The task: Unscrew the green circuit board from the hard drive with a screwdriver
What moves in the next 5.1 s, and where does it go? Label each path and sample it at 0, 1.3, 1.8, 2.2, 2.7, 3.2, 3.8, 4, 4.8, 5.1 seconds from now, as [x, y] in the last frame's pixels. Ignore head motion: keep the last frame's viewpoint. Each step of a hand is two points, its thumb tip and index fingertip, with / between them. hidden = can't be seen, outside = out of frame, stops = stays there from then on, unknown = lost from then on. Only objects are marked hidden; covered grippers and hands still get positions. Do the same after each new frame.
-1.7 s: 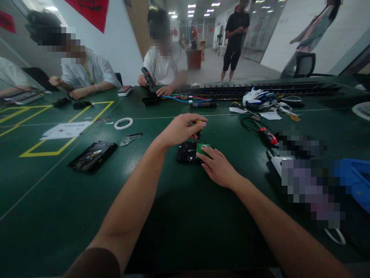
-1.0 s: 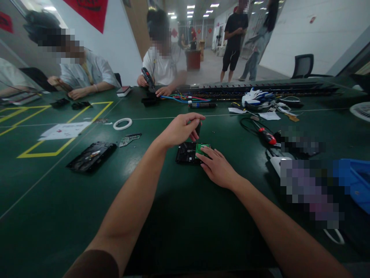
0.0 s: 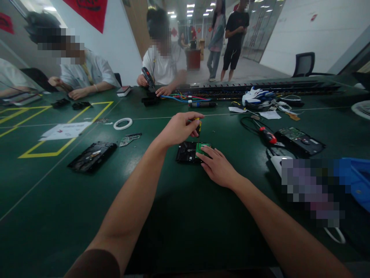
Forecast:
left hand: [201, 122]/[205, 120] [206, 122]/[205, 126] [207, 127]/[205, 127] [205, 125]/[207, 125] stops

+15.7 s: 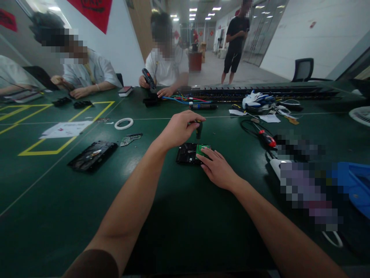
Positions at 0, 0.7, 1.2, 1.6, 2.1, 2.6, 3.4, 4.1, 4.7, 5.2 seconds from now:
left hand: [198, 124]/[206, 121] [200, 124]/[206, 121] [199, 124]/[206, 120] [202, 123]/[206, 120] [201, 123]/[207, 119] [201, 123]/[207, 120] [205, 124]/[207, 121] [202, 125]/[207, 120] [199, 121]/[208, 118] [205, 123]/[207, 122]

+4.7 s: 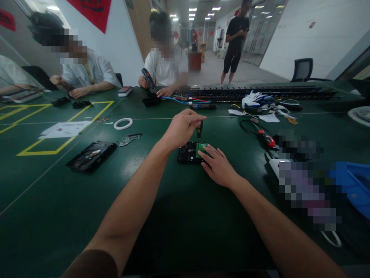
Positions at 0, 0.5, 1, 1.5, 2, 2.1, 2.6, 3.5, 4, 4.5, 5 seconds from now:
left hand: [198, 122]/[207, 118] [204, 124]/[206, 122] [204, 124]/[208, 120] [205, 124]/[209, 122] [201, 123]/[206, 122] [200, 122]/[205, 121] [202, 123]/[207, 122] [203, 124]/[209, 122] [207, 125]/[206, 122] [204, 124]/[206, 122] [201, 123]/[209, 121]

